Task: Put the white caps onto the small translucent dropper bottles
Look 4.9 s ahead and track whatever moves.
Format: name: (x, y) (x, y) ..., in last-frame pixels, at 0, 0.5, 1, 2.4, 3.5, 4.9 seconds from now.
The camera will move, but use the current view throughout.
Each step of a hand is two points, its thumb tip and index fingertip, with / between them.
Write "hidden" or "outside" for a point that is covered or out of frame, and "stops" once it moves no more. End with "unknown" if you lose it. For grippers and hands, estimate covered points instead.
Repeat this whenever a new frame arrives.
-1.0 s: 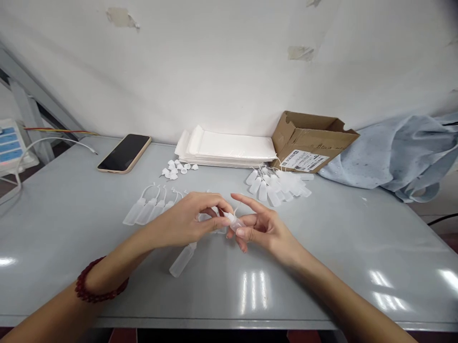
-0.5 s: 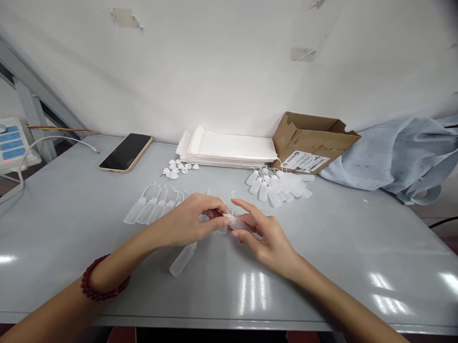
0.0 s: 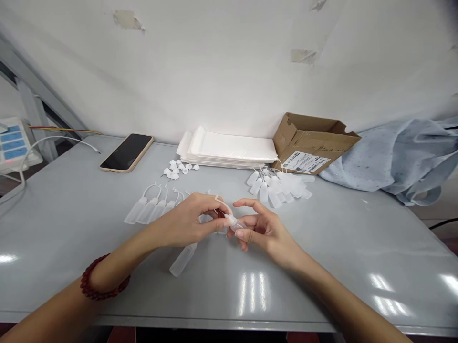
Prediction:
translucent dropper bottle: (238, 225) (292, 177) hidden hidden hidden hidden
translucent dropper bottle: (183, 259) (183, 259) (183, 259) (180, 262) (232, 220) (241, 231)
small white cap: (230, 219) (287, 168) hidden hidden hidden hidden
small white cap: hidden hidden hidden (190, 177) (220, 211) (228, 227)
left hand: (231, 222)/(234, 226) (179, 170)/(183, 170) (180, 173)/(185, 169) (191, 178)/(188, 179) (225, 217)/(219, 215) (229, 231)/(234, 232)
right hand: (235, 230)/(232, 208) (283, 178)/(287, 178) (278, 183)/(270, 175) (172, 270)/(192, 244) (228, 229)/(227, 206) (235, 219)/(233, 217)

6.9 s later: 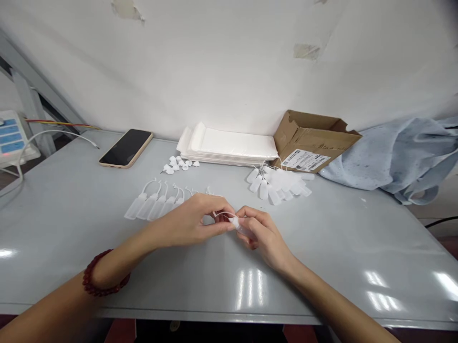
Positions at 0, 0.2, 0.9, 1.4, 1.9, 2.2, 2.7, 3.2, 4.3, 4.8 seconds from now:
translucent dropper bottle: (243, 229) (240, 227) (241, 228) (242, 229) (241, 231) (244, 234) (243, 237) (263, 187) stops
small white cap: (234, 221) (234, 222) (235, 222) (235, 223) (235, 226) (236, 229) (235, 231) (260, 180) (265, 178) (265, 178)
small white cap: hidden hidden hidden hidden hidden hidden hidden hidden (202, 173) (212, 184)
left hand: (233, 225)/(234, 227) (237, 222)/(230, 230) (236, 222)/(236, 225) (235, 227)/(235, 232) (235, 225)/(235, 231) (236, 230)/(234, 236) (231, 231)/(236, 241) (198, 173)/(202, 171) (204, 176)/(205, 172) (217, 190)/(215, 184)
right hand: (240, 219)/(242, 228) (239, 220)/(240, 232) (240, 221)/(240, 229) (239, 226)/(240, 230) (239, 217)/(240, 231) (240, 211)/(243, 235) (236, 210)/(240, 239) (263, 187)/(260, 186) (224, 219)/(228, 199) (218, 237)/(219, 206)

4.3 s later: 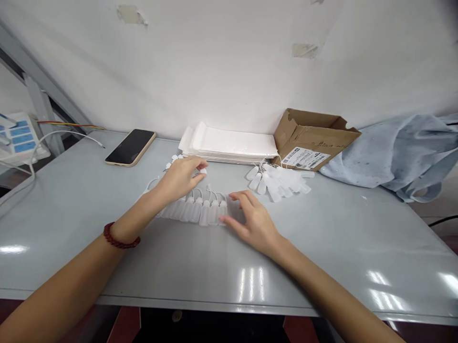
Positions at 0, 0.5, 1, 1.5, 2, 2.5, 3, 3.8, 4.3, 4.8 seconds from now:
translucent dropper bottle: (223, 213) (225, 215) (242, 205) (241, 205) (243, 214) (241, 216) (242, 220) (246, 221) (246, 224) (243, 219)
small white cap: (203, 171) (213, 181) (226, 200) (231, 200) (236, 210) (235, 210) (235, 214) (238, 216) stops
left hand: (205, 174)/(207, 170) (217, 187)/(216, 181) (230, 201)/(230, 203) (237, 199)/(234, 202) (238, 211)/(239, 212) (238, 214)/(240, 209) (236, 217)/(240, 218) (238, 219)/(242, 219) (240, 220)/(237, 225) (241, 219)/(237, 224)
right hand: (224, 216)/(229, 196) (219, 232)/(220, 203) (240, 220)/(235, 193) (240, 210)/(233, 200) (240, 221)/(240, 210) (238, 210)/(244, 224) (240, 206)/(248, 225) (241, 204)/(249, 225) stops

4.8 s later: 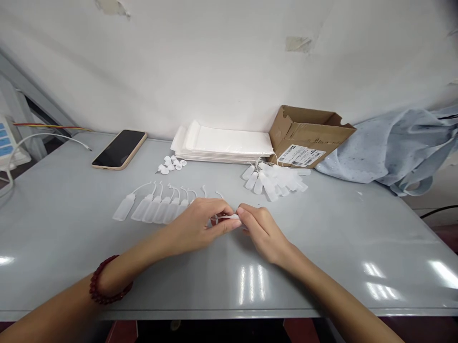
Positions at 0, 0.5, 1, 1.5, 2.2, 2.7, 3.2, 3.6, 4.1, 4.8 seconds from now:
translucent dropper bottle: (240, 221) (248, 229) (304, 163) (298, 174) hidden hidden hidden hidden hidden hidden
translucent dropper bottle: (211, 223) (211, 223) (211, 223) (211, 223) (212, 217) (233, 207) (244, 202) (241, 202) (239, 207) (243, 217)
small white cap: (235, 218) (239, 224) (299, 158) hidden hidden hidden hidden hidden hidden hidden
small white cap: hidden hidden hidden hidden (184, 164) (186, 173) (218, 187) (230, 201) (233, 202) (237, 213)
left hand: (237, 222)/(233, 227) (239, 228)/(237, 234) (183, 167)/(186, 166) (182, 169)/(184, 165) (186, 171)/(188, 175) (193, 176)/(194, 178) (224, 191)/(222, 184) (234, 203)/(233, 200) (236, 202)/(235, 201) (234, 212)/(238, 214)
right hand: (238, 209)/(249, 228) (236, 215)/(246, 235) (309, 166)/(303, 164) (293, 167)/(293, 166) (210, 231)/(217, 205) (237, 222)/(231, 196) (243, 214)/(238, 195) (244, 199)/(236, 197) (243, 202)/(236, 205) (243, 205)/(240, 203)

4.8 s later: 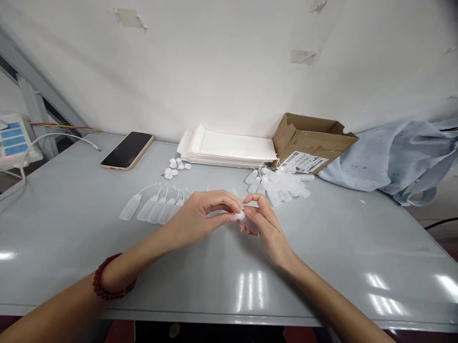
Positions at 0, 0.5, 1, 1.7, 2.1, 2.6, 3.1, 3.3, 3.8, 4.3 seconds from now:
translucent dropper bottle: (248, 220) (244, 217) (243, 216) (243, 217) (243, 221) (244, 224) (248, 233) (250, 236) (246, 225) (244, 221)
small white cap: (240, 216) (240, 214) (238, 212) (239, 214) (238, 218) (240, 223) (241, 229) (242, 233) (242, 222) (238, 218)
left hand: (238, 215)/(242, 217) (242, 211)/(236, 217) (239, 213)/(246, 215) (242, 214)/(241, 220) (243, 219)/(244, 220) (242, 224)/(239, 232) (243, 232)/(241, 238) (242, 234)/(247, 237) (243, 220)/(239, 231) (239, 213)/(232, 227)
right hand: (246, 209)/(243, 206) (246, 213)/(241, 219) (247, 213)/(242, 217) (246, 215)/(243, 214) (246, 216)/(246, 210) (246, 212)/(242, 212) (239, 224)/(239, 228) (241, 235)/(243, 236) (245, 210)/(241, 211) (241, 221)/(237, 219)

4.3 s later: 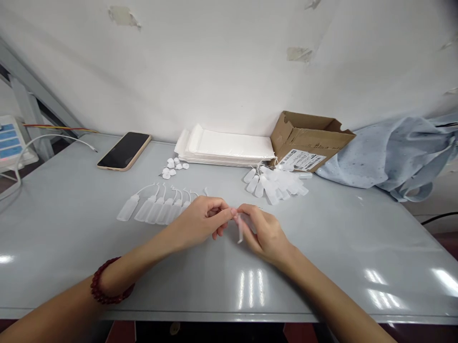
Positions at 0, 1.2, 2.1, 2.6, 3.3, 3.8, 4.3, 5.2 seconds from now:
translucent dropper bottle: (243, 220) (306, 182) (294, 179) hidden hidden hidden hidden hidden
translucent dropper bottle: hidden (202, 218) (202, 218) (201, 217) (244, 206) (239, 210) (236, 213) (238, 219)
small white cap: (236, 216) (302, 171) hidden hidden hidden hidden hidden hidden
small white cap: hidden hidden (168, 175) (173, 172) (213, 196) (223, 201) (225, 206) (228, 215)
left hand: (238, 211)/(230, 226) (187, 166)/(187, 169) (170, 176)/(169, 174) (177, 172)/(174, 172) (221, 201)/(217, 199) (226, 204)/(228, 204) (229, 205)/(225, 213) (228, 217)/(234, 217)
right hand: (239, 220)/(235, 218) (304, 178)/(310, 175) (288, 176)/(289, 165) (194, 243)/(204, 204) (235, 214)/(234, 194) (232, 216)/(234, 203) (233, 217)/(230, 209) (228, 219)/(234, 212)

